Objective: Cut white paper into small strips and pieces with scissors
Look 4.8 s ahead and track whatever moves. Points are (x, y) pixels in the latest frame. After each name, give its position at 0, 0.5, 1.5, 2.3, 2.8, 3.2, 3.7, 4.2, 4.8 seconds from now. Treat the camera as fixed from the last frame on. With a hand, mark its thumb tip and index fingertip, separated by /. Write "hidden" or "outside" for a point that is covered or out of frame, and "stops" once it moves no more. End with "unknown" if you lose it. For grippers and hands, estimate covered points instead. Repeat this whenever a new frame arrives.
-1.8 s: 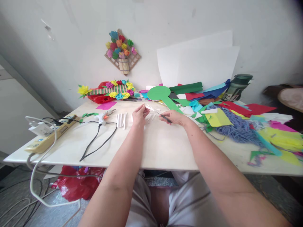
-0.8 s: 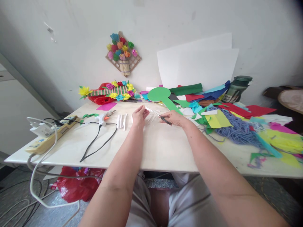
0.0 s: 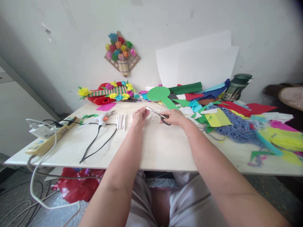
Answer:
black-handled scissors: (160, 115) (160, 115) (160, 115) (160, 115) (160, 115) (161, 115) (160, 114) (161, 114) (165, 109)
right hand: (160, 121)/(160, 117) (160, 121)/(160, 115) (160, 121)/(159, 116) (159, 120)/(159, 117) (160, 119)/(160, 117) (160, 120)/(160, 116) (159, 120)/(159, 116) (159, 119)/(159, 117) (160, 112)/(161, 114)

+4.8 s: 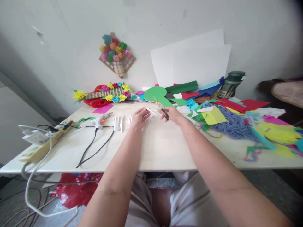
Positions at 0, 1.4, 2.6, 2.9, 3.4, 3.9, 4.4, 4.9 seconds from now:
black-handled scissors: (162, 109) (162, 107) (167, 102) (169, 102) (170, 102) (164, 103) (164, 106) (162, 106)
small folded white paper strip: (150, 110) (155, 112) (157, 109) (157, 108) (155, 109) (154, 111) stops
left hand: (146, 109)/(146, 109) (152, 110)/(151, 109) (154, 109)/(151, 107) (154, 109)/(152, 106) (151, 108)/(149, 106) (151, 108)/(150, 109) stops
right hand: (157, 112)/(158, 114) (157, 112)/(158, 109) (161, 106)/(162, 101) (162, 104)/(163, 99) (162, 104)/(164, 100) (157, 111)/(160, 104) (158, 109)/(160, 106) (157, 112)/(159, 107)

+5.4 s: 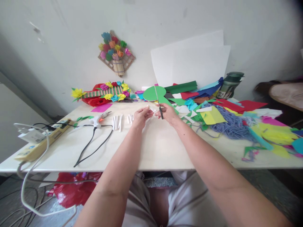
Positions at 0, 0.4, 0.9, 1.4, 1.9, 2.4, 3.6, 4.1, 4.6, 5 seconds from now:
black-handled scissors: (160, 106) (158, 107) (160, 106) (154, 110) (155, 108) (157, 113) (157, 116) stops
small folded white paper strip: (152, 110) (153, 111) (153, 112) (152, 113) (151, 112) (145, 109) stops
left hand: (150, 107)/(149, 110) (149, 107)/(148, 110) (150, 108)/(149, 110) (151, 109)/(150, 113) (149, 107)/(148, 111) (141, 106)/(141, 108) stops
right hand: (155, 112)/(156, 106) (154, 114)/(154, 107) (155, 112)/(156, 107) (153, 119)/(152, 110) (153, 117)/(154, 110) (154, 115)/(156, 117) (154, 121)/(158, 121) stops

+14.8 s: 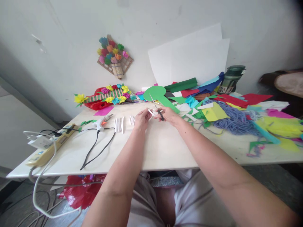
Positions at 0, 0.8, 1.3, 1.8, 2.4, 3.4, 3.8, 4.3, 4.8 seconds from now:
black-handled scissors: (158, 109) (159, 106) (161, 105) (160, 106) (161, 106) (157, 115) stops
left hand: (148, 109)/(148, 109) (148, 108)/(148, 107) (148, 107)/(147, 109) (149, 107)/(146, 112) (151, 108)/(150, 111) (143, 107)/(141, 110) stops
right hand: (154, 116)/(155, 112) (156, 113)/(157, 108) (156, 111)/(159, 107) (155, 114)/(158, 108) (157, 113)/(159, 108) (155, 118)/(160, 120) stops

